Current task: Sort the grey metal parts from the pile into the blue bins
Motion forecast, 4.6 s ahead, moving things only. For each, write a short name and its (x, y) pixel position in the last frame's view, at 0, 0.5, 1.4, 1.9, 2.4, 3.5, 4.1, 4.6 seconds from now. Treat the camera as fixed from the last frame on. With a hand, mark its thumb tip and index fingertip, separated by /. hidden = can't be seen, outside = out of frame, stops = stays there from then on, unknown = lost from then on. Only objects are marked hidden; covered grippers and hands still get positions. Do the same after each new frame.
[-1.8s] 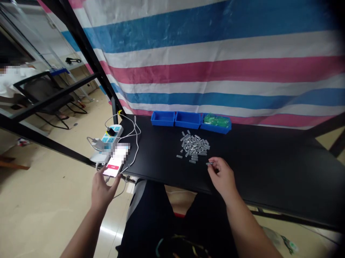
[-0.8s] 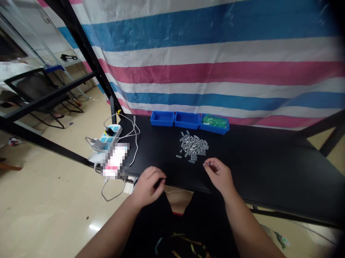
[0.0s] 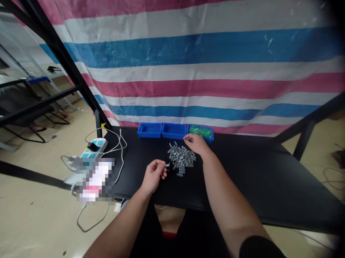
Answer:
grey metal sleeve: (168, 165) (152, 128) stops
grey metal sleeve: hidden hidden hidden hidden (164, 140) (154, 127) stops
left hand: (165, 163)/(164, 166) (153, 126)/(150, 126) (170, 148)/(171, 148) (167, 147)/(171, 144) (165, 144)/(166, 143) (157, 135)/(154, 128) (158, 138)/(158, 133) (159, 138)/(160, 136)
right hand: (185, 140)/(183, 140) (181, 148)/(179, 147) (178, 147)/(177, 148) (181, 144)/(178, 138) (177, 148)/(174, 148) (177, 150)/(176, 152) (178, 138)/(179, 131) (182, 140)/(178, 138)

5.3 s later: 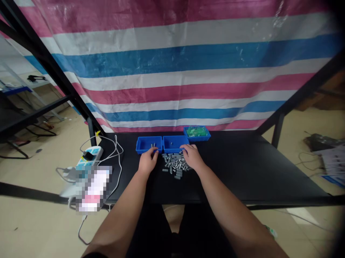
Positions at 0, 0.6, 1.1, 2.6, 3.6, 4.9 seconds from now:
blue plastic bin: (149, 144) (149, 150) stops
blue plastic bin: (176, 143) (178, 149) stops
left hand: (158, 151)/(158, 149) (158, 159)/(159, 156) (158, 163)/(158, 155) (148, 153)/(149, 148) (163, 180)/(165, 178) (160, 172)/(162, 171)
right hand: (184, 150)/(179, 149) (187, 158)/(181, 156) (186, 160)/(187, 155) (200, 167)/(197, 165) (190, 163)/(189, 164) (199, 161)/(196, 152)

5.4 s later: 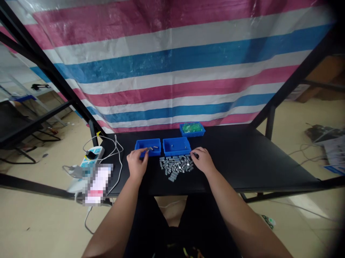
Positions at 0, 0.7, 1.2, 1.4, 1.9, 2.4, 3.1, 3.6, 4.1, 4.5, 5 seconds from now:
left hand: (147, 152)/(148, 150) (161, 170)/(164, 166) (162, 172)/(166, 168) (162, 172)/(165, 168) (161, 171)/(165, 165) (162, 169)/(165, 161) (151, 159)/(148, 151) (144, 161)/(146, 159) (145, 157)/(145, 155) (148, 159)/(147, 153) (152, 178)/(156, 171)
right hand: (193, 154)/(190, 154) (190, 160)/(188, 159) (188, 159)/(188, 161) (186, 156)/(185, 158) (185, 149)/(184, 147) (186, 154)/(185, 153) (188, 154)/(186, 151) (189, 154)/(188, 154) (188, 153)/(187, 151) (196, 155)/(193, 150) (187, 164)/(184, 162)

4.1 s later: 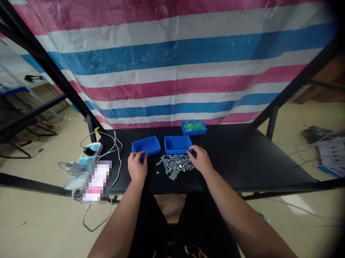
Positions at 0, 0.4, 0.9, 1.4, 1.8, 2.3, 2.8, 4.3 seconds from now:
grey metal sleeve: hidden hidden hidden hidden (157, 162) (149, 146) stops
left hand: (145, 155)/(145, 153) (148, 157)/(148, 151) (152, 176)/(157, 169) (154, 168)/(157, 163) (154, 165)/(155, 163) (147, 150)/(148, 146) (154, 175)/(160, 172) (157, 156)/(158, 154)
right hand: (190, 152)/(189, 150) (198, 153)/(195, 148) (189, 163)/(185, 160) (182, 160)/(181, 163) (185, 149)/(183, 150) (195, 156)/(192, 155) (200, 161)/(197, 160) (199, 154)/(197, 153)

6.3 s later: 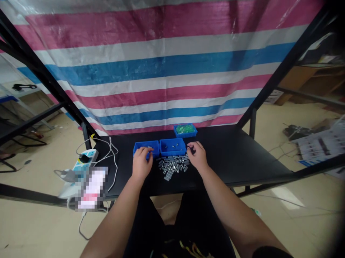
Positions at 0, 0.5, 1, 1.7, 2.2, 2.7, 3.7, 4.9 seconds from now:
left hand: (151, 153)/(154, 150) (160, 170)/(163, 168) (157, 169)/(162, 162) (156, 165)/(158, 165) (148, 158)/(148, 158) (145, 155)/(145, 154) (158, 168)/(163, 164) (148, 153)/(150, 150)
right hand: (189, 148)/(187, 146) (183, 163)/(179, 161) (184, 165)/(182, 163) (181, 163)/(181, 161) (183, 161)/(182, 161) (181, 158)/(180, 158) (184, 159)/(183, 160) (180, 149)/(177, 146)

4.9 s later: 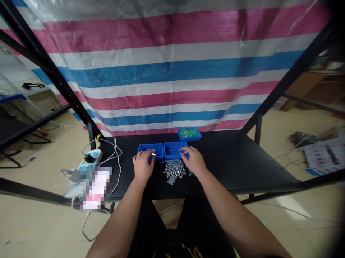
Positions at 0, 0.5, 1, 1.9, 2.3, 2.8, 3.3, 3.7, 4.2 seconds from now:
left hand: (153, 156)/(154, 152) (163, 174)/(166, 170) (172, 184)/(169, 181) (154, 165)/(156, 161) (173, 184)/(171, 179) (165, 179)/(166, 177) (154, 159)/(154, 156) (159, 175)/(161, 171) (174, 182)/(172, 178)
right hand: (184, 153)/(182, 149) (186, 165)/(182, 164) (183, 165)/(181, 165) (184, 160)/(181, 159) (177, 166)/(175, 166) (178, 165)/(178, 166) (178, 155)/(177, 154) (176, 170)/(173, 169) (174, 168)/(173, 168)

